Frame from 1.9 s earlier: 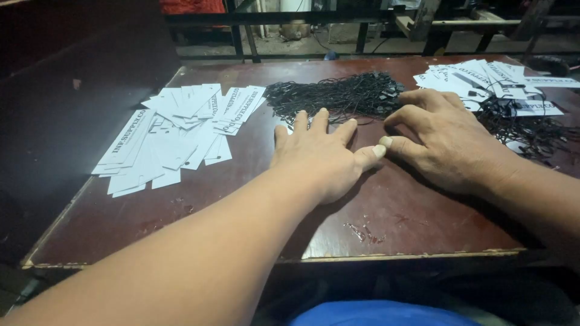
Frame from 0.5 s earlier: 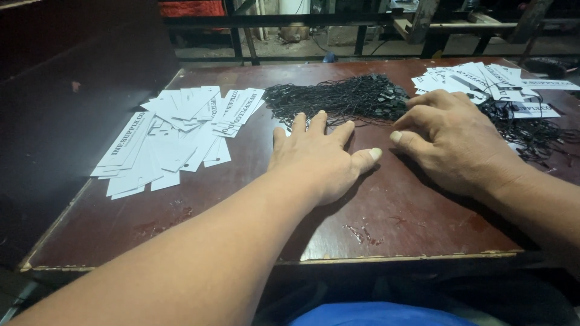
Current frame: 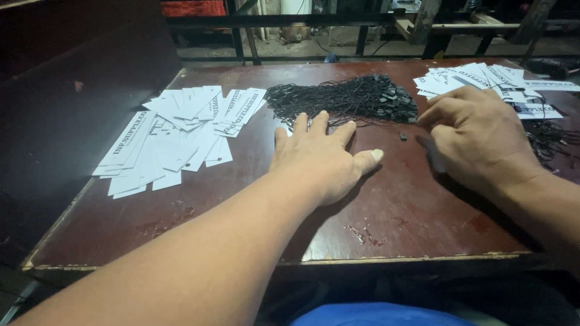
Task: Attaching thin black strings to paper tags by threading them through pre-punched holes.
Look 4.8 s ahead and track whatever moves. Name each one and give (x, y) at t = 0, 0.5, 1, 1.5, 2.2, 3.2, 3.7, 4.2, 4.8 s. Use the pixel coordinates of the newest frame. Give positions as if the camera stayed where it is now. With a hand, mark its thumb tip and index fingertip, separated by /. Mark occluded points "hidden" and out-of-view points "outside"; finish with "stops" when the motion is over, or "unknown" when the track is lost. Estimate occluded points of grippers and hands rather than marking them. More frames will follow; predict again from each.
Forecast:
thin black string: (390, 129) (397, 136) (395, 137) (389, 134) (393, 133) (401, 149) (399, 158) (400, 154) (376, 140)
left hand: (380, 148)/(352, 123) (381, 149)/(352, 124) (381, 149)/(352, 124) (379, 149)/(353, 124) (381, 149)/(352, 124) (376, 149)/(348, 113) (370, 148)/(344, 118) (366, 142)/(343, 122) (362, 143)/(346, 124)
right hand: (421, 130)/(419, 128) (417, 133)/(411, 136) (404, 137)/(406, 137) (396, 144)/(389, 133) (397, 141)/(405, 138) (405, 135)/(401, 132) (396, 145)/(390, 129) (394, 131)/(396, 133) (377, 130)/(382, 130)

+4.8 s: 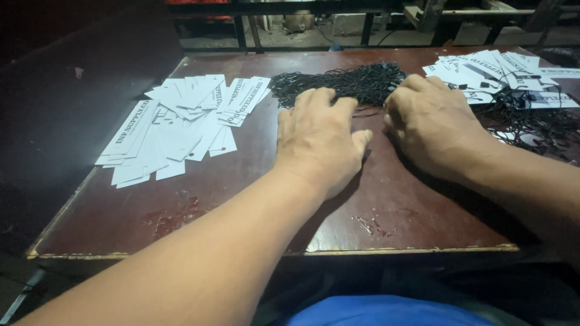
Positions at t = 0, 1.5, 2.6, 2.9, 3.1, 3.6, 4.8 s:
thin black string: (383, 129) (374, 123) (362, 133) (362, 134) (363, 133) (360, 131) (364, 138)
left hand: (369, 133)/(352, 114) (365, 117)/(362, 120) (352, 118)/(342, 133) (350, 119)/(341, 134) (352, 119)/(342, 134) (354, 116)/(345, 130) unknown
right hand: (384, 119)/(389, 119) (372, 114)/(363, 125) (359, 135)/(365, 138) (361, 136)/(363, 138) (359, 131)/(365, 135) (361, 131)/(364, 131) (365, 121)/(369, 128)

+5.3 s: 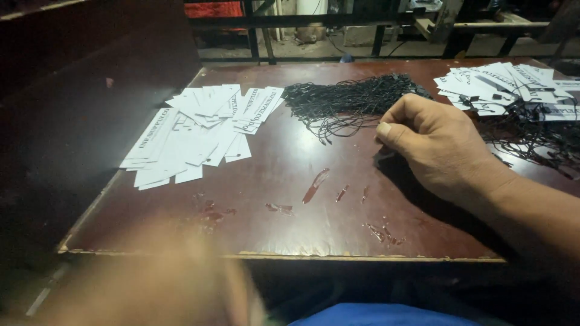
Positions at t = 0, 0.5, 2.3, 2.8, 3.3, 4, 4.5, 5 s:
white printed paper tag: hidden hidden (242, 101) (230, 112) (233, 87) (229, 98) (221, 93) (212, 94)

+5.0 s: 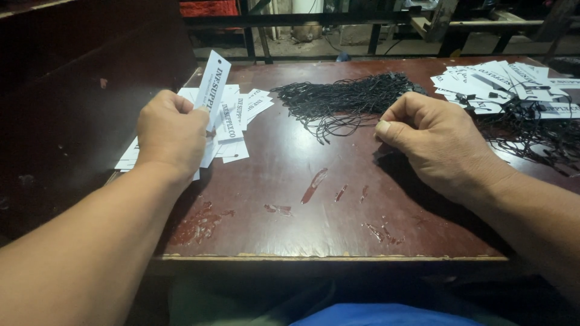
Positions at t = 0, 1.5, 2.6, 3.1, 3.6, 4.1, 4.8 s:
thin black string: (379, 145) (379, 144) (379, 145) (379, 146) (378, 146) (373, 150) (368, 152)
white printed paper tag: (210, 91) (222, 115) (213, 92) (240, 92) (302, 98) (345, 116) (356, 134)
left hand: (196, 119)/(195, 117) (208, 113)/(204, 109) (206, 112)/(208, 100) (235, 105)/(239, 78) (306, 111)/(311, 75) (347, 129)/(349, 100) (349, 147)/(375, 144)
right hand: (379, 126)/(380, 135) (379, 126)/(380, 136) (380, 127)/(381, 136) (379, 128)/(380, 136) (379, 128)/(380, 137) (372, 135)/(374, 143) (366, 144)/(362, 145)

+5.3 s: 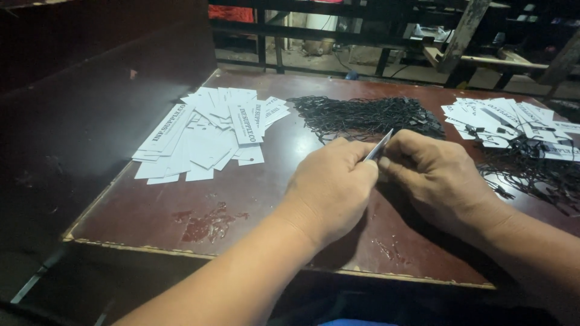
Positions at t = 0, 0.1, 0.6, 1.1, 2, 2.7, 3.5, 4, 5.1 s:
white printed paper tag: (373, 152) (373, 153) (374, 153) (377, 156) (379, 153) (411, 135) (379, 161) (377, 161) (375, 176)
left hand: (367, 163)/(385, 174) (368, 162)/(388, 175) (367, 166)/(377, 180) (373, 169)/(401, 160) (378, 165)/(405, 153) (407, 156)/(435, 143) (377, 176)/(400, 165) (375, 177)/(400, 167) (386, 178)/(402, 160)
right hand: (381, 164)/(379, 167) (384, 162)/(383, 165) (371, 178)/(384, 175) (385, 158)/(386, 163) (381, 155)/(386, 162) (406, 146)/(404, 150) (385, 169)/(385, 166) (384, 162)/(387, 164) (389, 160)/(396, 162)

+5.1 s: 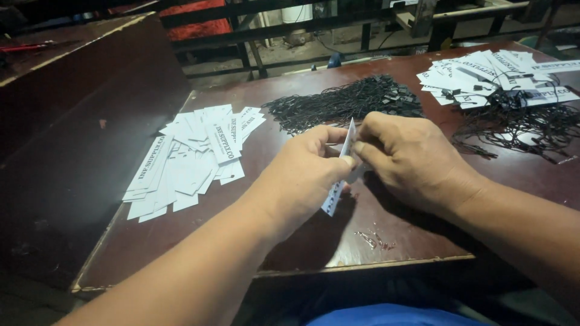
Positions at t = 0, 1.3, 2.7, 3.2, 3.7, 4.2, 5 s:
thin black string: (355, 156) (353, 159) (350, 154) (350, 156) (356, 143) (362, 128) (352, 149)
white printed paper tag: (341, 168) (341, 152) (343, 159) (345, 155) (345, 152) (352, 153) (344, 157)
left hand: (350, 168)/(365, 146) (340, 156)/(365, 143) (346, 152)/(370, 147) (346, 152)/(368, 151) (349, 152)/(374, 155) (351, 155)/(377, 147) (351, 153)/(372, 142)
right hand: (358, 146)/(367, 146) (356, 152)/(362, 152) (352, 153)/(358, 160) (349, 158)/(359, 161) (354, 148)/(360, 150) (366, 132)/(368, 141) (355, 155)/(362, 161)

